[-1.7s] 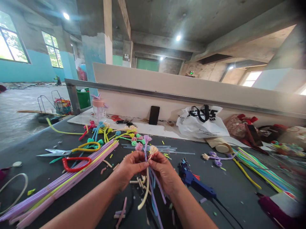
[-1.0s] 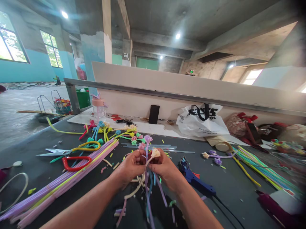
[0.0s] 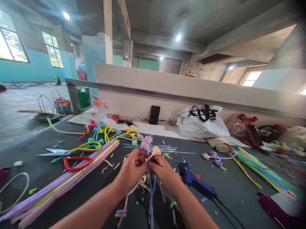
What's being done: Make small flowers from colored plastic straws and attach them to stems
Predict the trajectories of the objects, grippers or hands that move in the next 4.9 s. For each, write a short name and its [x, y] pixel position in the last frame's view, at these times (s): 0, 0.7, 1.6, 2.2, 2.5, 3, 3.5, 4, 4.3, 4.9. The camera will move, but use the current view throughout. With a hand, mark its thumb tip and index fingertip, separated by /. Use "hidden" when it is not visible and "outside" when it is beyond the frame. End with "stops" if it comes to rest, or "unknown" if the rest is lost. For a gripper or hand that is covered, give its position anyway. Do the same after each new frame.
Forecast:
left hand: [147, 165]/[147, 157] [152, 163]/[149, 161] [147, 164]/[148, 164] [151, 163]/[152, 164] [153, 167]/[151, 164] [151, 164]/[148, 165] [153, 165]/[150, 167] [150, 163]/[149, 161] [149, 162]/[148, 160] [147, 163]/[149, 160]

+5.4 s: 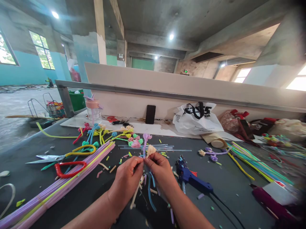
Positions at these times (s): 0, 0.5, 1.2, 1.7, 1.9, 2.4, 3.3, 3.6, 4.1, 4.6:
bunch of purple, pink and cream craft flowers with stems: [144, 158] [144, 159] [143, 158] [142, 159] [143, 159] [145, 158] [148, 159] [145, 166] [147, 161] [146, 159]
left hand: [143, 164]/[146, 166] [143, 164]/[146, 166] [141, 162]/[143, 163] [138, 163]/[140, 164] [140, 163]/[142, 166] [142, 164]/[144, 166] [145, 162]/[146, 164] [146, 168]/[142, 172] [148, 161]/[146, 165] [145, 161]/[144, 160]
right hand: [144, 159]/[148, 163] [145, 158]/[147, 161] [143, 160]/[144, 162] [141, 163]/[143, 162] [143, 160]/[145, 162] [144, 159]/[147, 162] [148, 159]/[150, 162] [144, 167]/[146, 167] [147, 158]/[150, 161] [146, 159]/[149, 161]

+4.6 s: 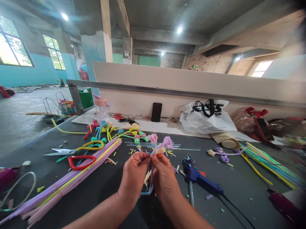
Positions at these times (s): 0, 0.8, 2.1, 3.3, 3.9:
left hand: [151, 158]/[151, 158] [154, 159]/[150, 163] [153, 159]/[149, 164] [152, 166]/[154, 166] [151, 167]/[152, 167]

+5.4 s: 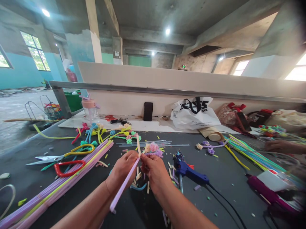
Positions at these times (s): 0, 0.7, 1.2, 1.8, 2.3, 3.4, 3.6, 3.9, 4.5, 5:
left hand: [137, 159]/[142, 162] [140, 158]/[138, 161] [140, 156]/[138, 160] [139, 159]/[142, 159] [143, 160]/[144, 161] [143, 159]/[143, 160] [144, 163]/[147, 163] [141, 156]/[140, 160] [143, 159]/[143, 160] [144, 159]/[143, 158]
right hand: [140, 154]/[143, 160] [140, 155]/[140, 157] [143, 154]/[144, 153] [142, 154]/[143, 156] [143, 156]/[144, 155] [143, 153]/[145, 157] [145, 155]/[146, 157] [142, 153]/[143, 154] [143, 154]/[146, 160] [141, 155]/[141, 159]

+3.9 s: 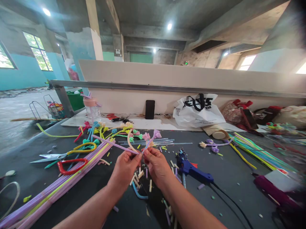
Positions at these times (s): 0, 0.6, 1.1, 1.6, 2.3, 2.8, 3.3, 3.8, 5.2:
bunch of purple, pink and cream craft flowers with stems: [143, 151] [145, 153] [144, 154] [139, 161] [142, 155] [142, 152] [142, 152] [143, 152] [141, 161]
left hand: [143, 154]/[142, 159] [145, 157]/[145, 159] [146, 157]/[145, 157] [140, 163]/[139, 163] [142, 155]/[139, 155] [139, 153]/[141, 154] [141, 152]/[142, 153] [140, 152]/[140, 154] [138, 155]/[141, 154]
right hand: [144, 151]/[145, 153] [145, 152]/[148, 158] [143, 153]/[143, 157] [143, 164]/[140, 165] [144, 156]/[146, 155] [140, 152]/[141, 152] [144, 150]/[142, 152] [142, 152]/[143, 157] [141, 158]/[138, 164]

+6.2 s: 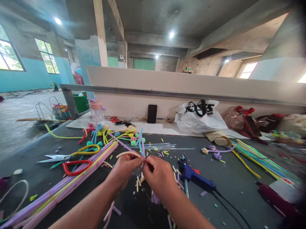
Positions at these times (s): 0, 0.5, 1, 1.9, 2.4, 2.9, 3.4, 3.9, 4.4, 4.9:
bunch of purple, pink and cream craft flowers with stems: [144, 160] [144, 164] [142, 162] [145, 170] [145, 168] [145, 169] [148, 169] [145, 153] [149, 161] [146, 159]
left hand: [146, 159]/[144, 162] [145, 159]/[144, 164] [147, 159]/[143, 164] [145, 163]/[148, 163] [147, 161]/[144, 166] [145, 158]/[143, 164] [142, 157]/[144, 148] [144, 155]/[144, 159] [153, 164]/[150, 167] [144, 158]/[145, 156]
right hand: [146, 164]/[145, 171] [143, 162]/[146, 169] [146, 164]/[147, 174] [145, 170]/[141, 176] [143, 169]/[144, 175] [143, 164]/[145, 171] [146, 162]/[145, 169] [157, 150]/[153, 150] [149, 156]/[150, 154] [147, 156]/[147, 155]

